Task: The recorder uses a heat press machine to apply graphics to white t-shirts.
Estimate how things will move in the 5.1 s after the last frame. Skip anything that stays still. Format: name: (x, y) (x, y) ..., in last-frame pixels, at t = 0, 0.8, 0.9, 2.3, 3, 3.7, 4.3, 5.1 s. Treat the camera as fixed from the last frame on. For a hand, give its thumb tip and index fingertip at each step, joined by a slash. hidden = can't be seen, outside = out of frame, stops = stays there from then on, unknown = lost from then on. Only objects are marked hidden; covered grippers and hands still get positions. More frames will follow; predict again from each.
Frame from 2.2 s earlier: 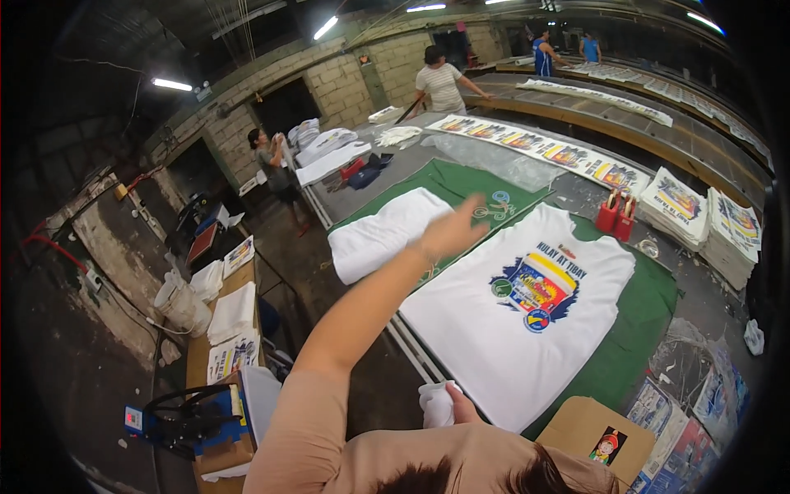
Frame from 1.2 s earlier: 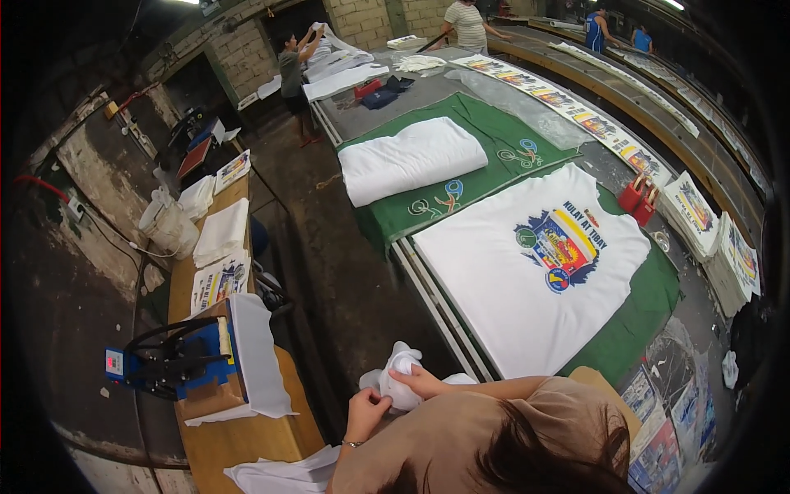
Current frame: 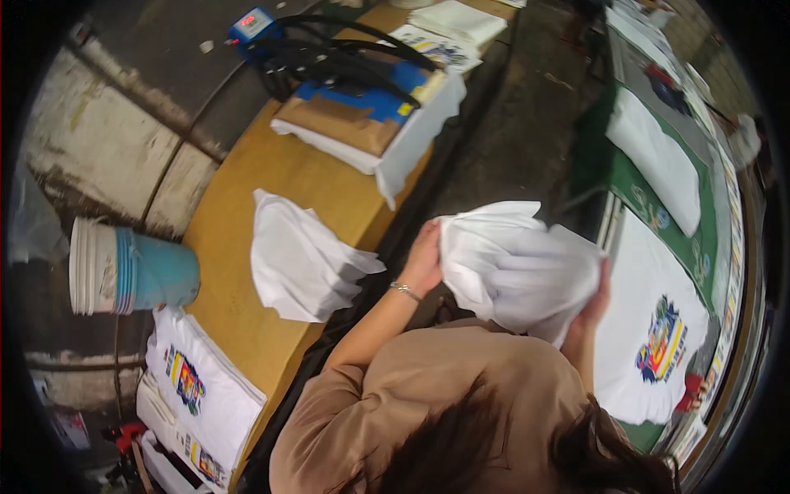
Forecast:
bundle of white fabric pieces: (525, 272) (490, 272) (495, 270) (592, 291) (463, 253) (492, 271) (470, 258) (469, 268)
left hand: (439, 222)/(447, 222) (464, 272)/(458, 261) (465, 272)/(458, 262) (360, 257)/(355, 245) (460, 252)/(457, 240) (468, 268)/(465, 259) (426, 238)/(433, 242) (430, 253)/(425, 240)
right hand: (606, 259)/(586, 247) (487, 249)/(473, 252) (488, 250)/(474, 254) (638, 280)/(626, 263) (503, 222)/(476, 222) (511, 239)/(489, 240) (528, 239)/(503, 231) (499, 230)/(476, 230)

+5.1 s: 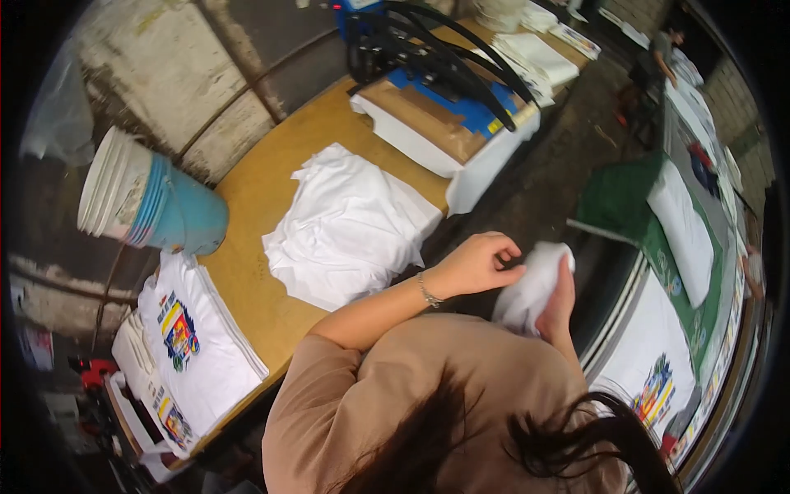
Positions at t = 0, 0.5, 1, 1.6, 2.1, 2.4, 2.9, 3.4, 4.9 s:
bundle of white fabric pieces: (533, 287) (524, 273) (554, 268) (633, 331) (583, 304) (530, 266) (531, 268) (602, 302) (630, 321)
left hand: (512, 265)/(507, 252) (523, 261)/(518, 252) (509, 238)/(503, 233) (426, 300)/(432, 290) (341, 167)/(332, 159) (522, 263)/(524, 249) (474, 250)/(469, 246) (331, 166)/(325, 154) (423, 306)/(421, 296)
right hand: (568, 259)/(547, 255) (557, 247)/(531, 238) (590, 238)/(566, 229) (678, 349)/(674, 321) (617, 286)/(601, 276) (567, 247)/(541, 245) (590, 263)/(565, 250) (628, 276)/(606, 262) (685, 355)/(690, 339)

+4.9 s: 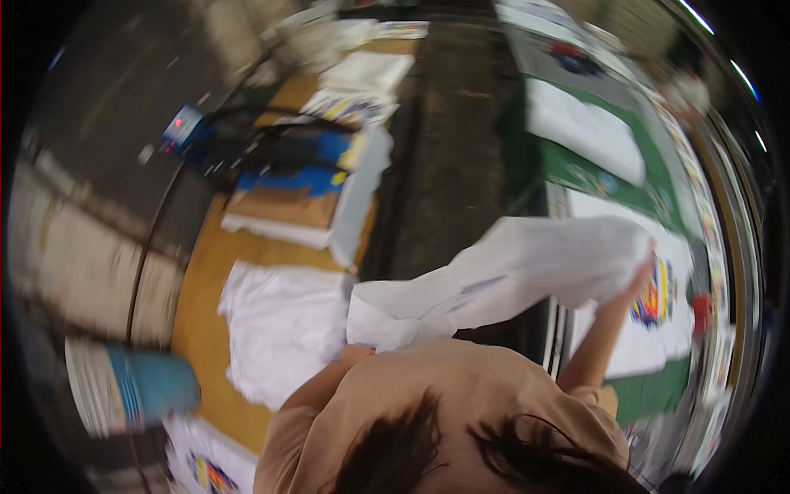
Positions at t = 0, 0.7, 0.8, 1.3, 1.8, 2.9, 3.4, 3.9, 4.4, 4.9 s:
bundle of white fabric pieces: (568, 259) (437, 287) (417, 296) (466, 291) (419, 302) (532, 241) (423, 293) (481, 270) (423, 303) (448, 292)
left hand: (382, 358)/(377, 350) (339, 283)/(327, 274) (402, 285)/(391, 275) (283, 311)/(281, 311) (404, 299)/(398, 287) (339, 336)/(337, 324) (408, 278)/(401, 269) (264, 305)/(261, 308) (409, 289)/(400, 281) (414, 299)/(404, 292)
right hand: (643, 255)/(641, 233) (467, 236)/(442, 236) (451, 240)/(431, 238) (513, 235)/(480, 238) (435, 266)/(416, 266) (582, 188)/(568, 183) (443, 238)/(423, 232) (534, 224)/(500, 221) (432, 256)/(422, 257) (485, 225)/(460, 232)

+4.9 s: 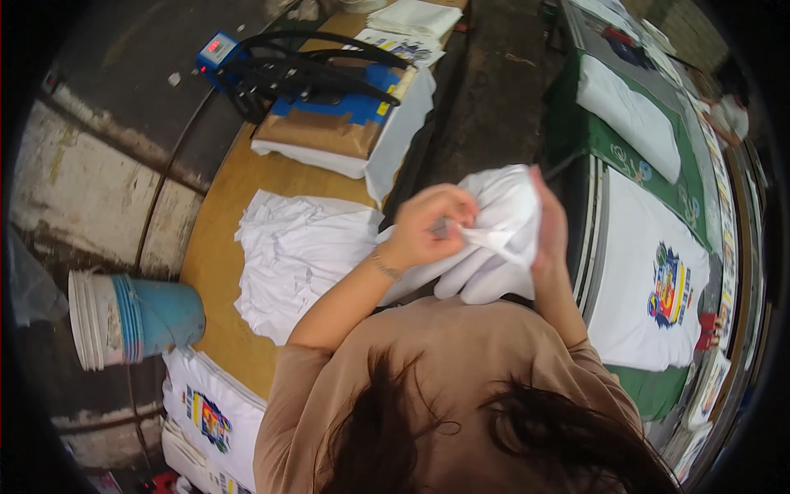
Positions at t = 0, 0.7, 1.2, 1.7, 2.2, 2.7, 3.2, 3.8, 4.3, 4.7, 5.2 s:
bundle of white fabric pieces: (496, 232) (536, 226) (448, 234) (538, 230) (444, 234) (470, 219) (584, 215) (433, 229) (546, 197) (522, 217) (462, 223)
left hand: (460, 234)/(450, 225) (269, 213)/(258, 227) (455, 208)/(447, 202) (246, 227)/(238, 226) (448, 217)/(438, 211) (442, 224)/(438, 217) (347, 276)/(338, 269) (443, 207)/(437, 199) (270, 240)/(267, 241) (368, 201)/(368, 188) (434, 213)/(430, 204)
right hand: (542, 171)/(517, 173) (567, 178)/(547, 178) (491, 184)/(473, 181) (606, 195)/(581, 189) (469, 190)/(462, 190) (516, 175)/(498, 171) (651, 168)/(645, 159) (464, 180)/(446, 184) (636, 198)/(628, 186) (542, 180)/(531, 166) (455, 189)/(449, 181)

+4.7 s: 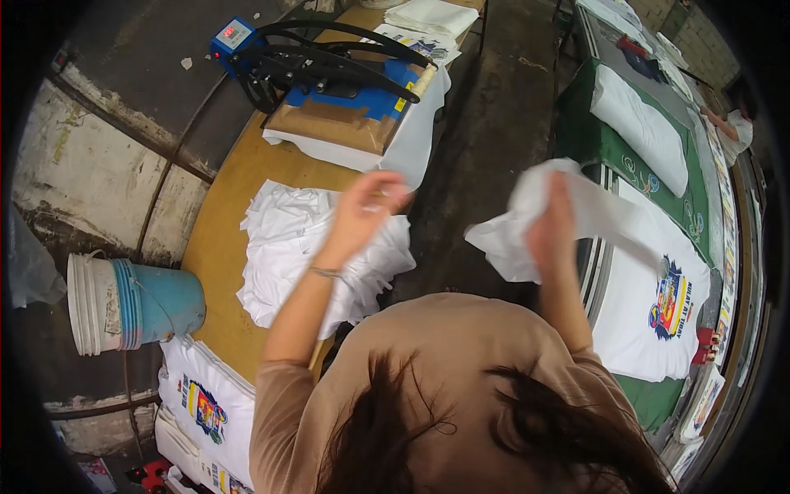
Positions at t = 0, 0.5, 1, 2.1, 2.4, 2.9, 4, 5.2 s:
bundle of white fabric pieces: (537, 222) (476, 224) (482, 229) (486, 232) (470, 219) (518, 223) (322, 247) (314, 249)
left hand: (385, 197)/(385, 184) (452, 213)/(449, 204) (442, 207)/(441, 203) (444, 219)/(437, 207) (423, 193)/(423, 180) (397, 305)/(395, 301) (248, 216)/(224, 211) (423, 117)/(417, 118)
right hand: (559, 187)/(548, 173) (476, 190)/(469, 182) (458, 211)/(457, 210) (460, 226)/(457, 214) (531, 188)/(495, 176) (676, 181)/(673, 164) (713, 228)/(709, 250) (427, 110)/(427, 107)

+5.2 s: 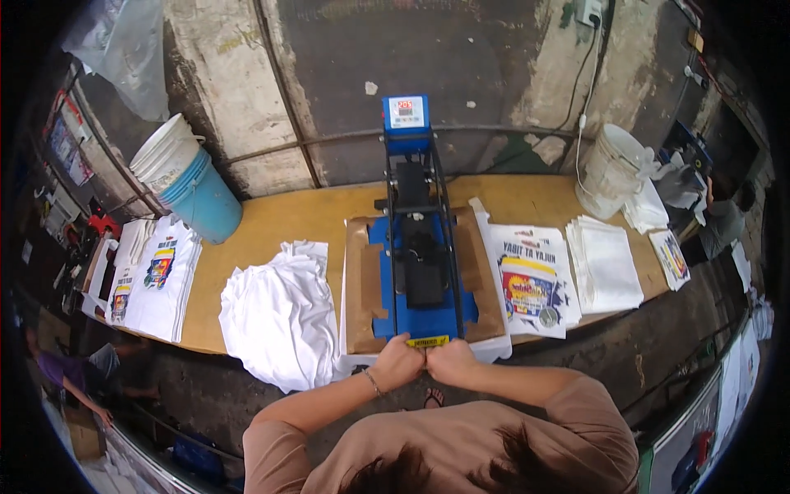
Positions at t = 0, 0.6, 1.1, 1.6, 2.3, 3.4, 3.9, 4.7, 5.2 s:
blue heat press lid with black handle: (417, 278) (412, 281) (424, 236) (424, 236) (424, 236) (424, 236) (424, 236) hidden hidden
white transfer paper sheet: hidden hidden (430, 327) (485, 282) (606, 259) (602, 266) (602, 266) hidden hidden
white printed t-shirt panel: (488, 346) (488, 346) (488, 346) (488, 346) (488, 346) (411, 299) (379, 352) outside hidden
left hand: (418, 368)/(413, 364) (436, 382)/(436, 348) unknown
right hand: (433, 366)/(438, 364) (470, 362)/(480, 346) (477, 332)/(502, 325) (535, 287)/(544, 278) (626, 291)/(628, 289) (509, 330)/(495, 330) (537, 294)/(493, 287) unknown

